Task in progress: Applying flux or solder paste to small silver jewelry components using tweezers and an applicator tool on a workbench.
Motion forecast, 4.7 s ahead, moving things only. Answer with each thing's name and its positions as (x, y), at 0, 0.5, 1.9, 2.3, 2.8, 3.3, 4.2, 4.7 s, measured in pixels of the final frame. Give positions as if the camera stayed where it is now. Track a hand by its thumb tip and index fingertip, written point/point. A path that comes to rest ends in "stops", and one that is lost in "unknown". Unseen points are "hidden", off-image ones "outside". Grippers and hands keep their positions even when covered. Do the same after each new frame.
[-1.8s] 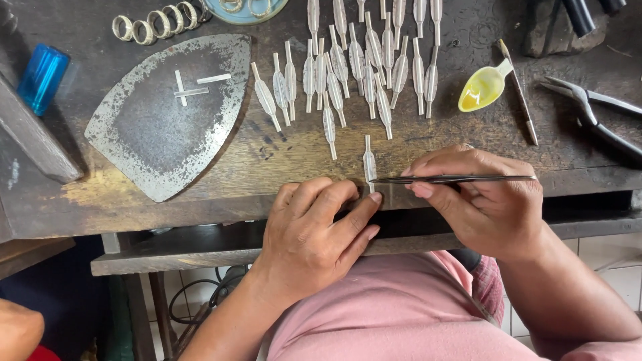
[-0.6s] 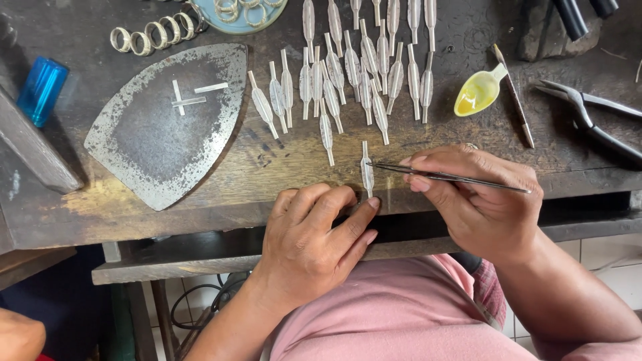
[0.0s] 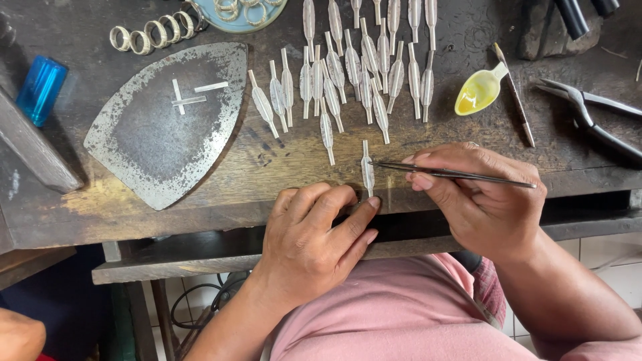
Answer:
dark metal tweezers: (451, 174) (458, 172) (479, 158) (534, 172) (580, 246) (595, 248) (446, 182) (450, 159)
leaf-shaped silver piece: (367, 169) (367, 173) (369, 213) (384, 191) outside outside outside outside
left hand: (375, 226)/(374, 203) (369, 226)/(364, 210) (366, 257)/(373, 241) (387, 237)/(389, 227) (461, 29)/(465, 56) (436, 25)/(435, 58) (382, 177)/(354, 213) (336, 176)/(321, 207)
right hand: (410, 172)/(421, 163) (420, 172)/(427, 165) (446, 160)/(449, 152) (488, 168)/(488, 158) (543, 245)/(538, 233) (564, 252)/(558, 239) (471, 195)/(460, 162) (484, 160)/(465, 131)

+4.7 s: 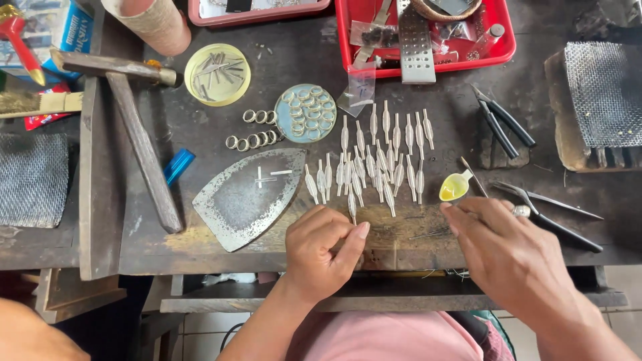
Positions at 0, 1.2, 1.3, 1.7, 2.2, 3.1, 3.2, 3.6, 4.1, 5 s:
small clear plastic bag: (353, 102) (353, 102) (353, 102) (353, 102) (352, 100) (364, 97) (368, 104) (388, 140) (409, 157) (404, 138)
small zip bag with red stripe: (361, 83) (391, 92) (387, 104) hidden hidden (393, 84) (401, 85) (397, 90) stops
left hand: (367, 224)/(356, 246) (342, 106)/(341, 99) (342, 107)/(343, 100) (340, 107)/(339, 104) (340, 108)/(341, 107) (334, 101)/(336, 103) (344, 101)/(355, 111) (382, 138)/(395, 139) (395, 148)/(392, 155) (395, 140)/(399, 138)
right hand: (462, 226)/(448, 206) (414, 66)/(403, 72) (401, 69)/(397, 76) (380, 95)/(371, 94) (383, 105)/(380, 110) (363, 103)/(377, 103) (368, 107)/(384, 115) (407, 140)/(403, 120) (422, 141)/(426, 148) (399, 152)/(400, 143)

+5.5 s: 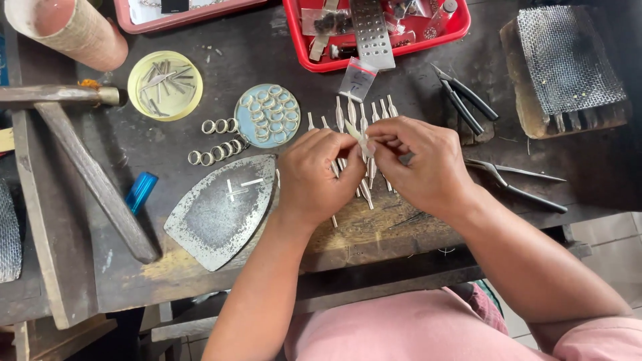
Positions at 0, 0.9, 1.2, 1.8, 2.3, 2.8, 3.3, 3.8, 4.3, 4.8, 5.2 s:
small clear plastic bag: (360, 142) (400, 144) (403, 147) (405, 156) (395, 160) (402, 155) (403, 158) (400, 165) (403, 166) (405, 169) (401, 170)
yellow plastic spoon: (421, 175) (421, 175) (429, 162) (414, 150) (402, 152) (411, 149) (409, 155) (400, 158) (389, 163) (396, 163) (394, 166)
left hand: (360, 146)/(356, 148) (392, 166)/(383, 129) (399, 172)/(386, 129) (402, 172)/(395, 135) (400, 170)/(393, 134) (401, 174)/(390, 131) (400, 174)/(394, 133) (401, 174)/(396, 136) (399, 173)/(399, 136) (401, 173)/(401, 139) (402, 173)/(406, 141)
right hand: (375, 140)/(368, 133) (453, 158)/(432, 149) (452, 160)/(441, 149) (451, 139)/(447, 151) (431, 151)/(424, 146) (435, 155)/(432, 141) (434, 157)/(426, 143) (426, 155)/(420, 153) (427, 163)/(418, 172) (426, 161)/(426, 176) (429, 170)/(412, 168)

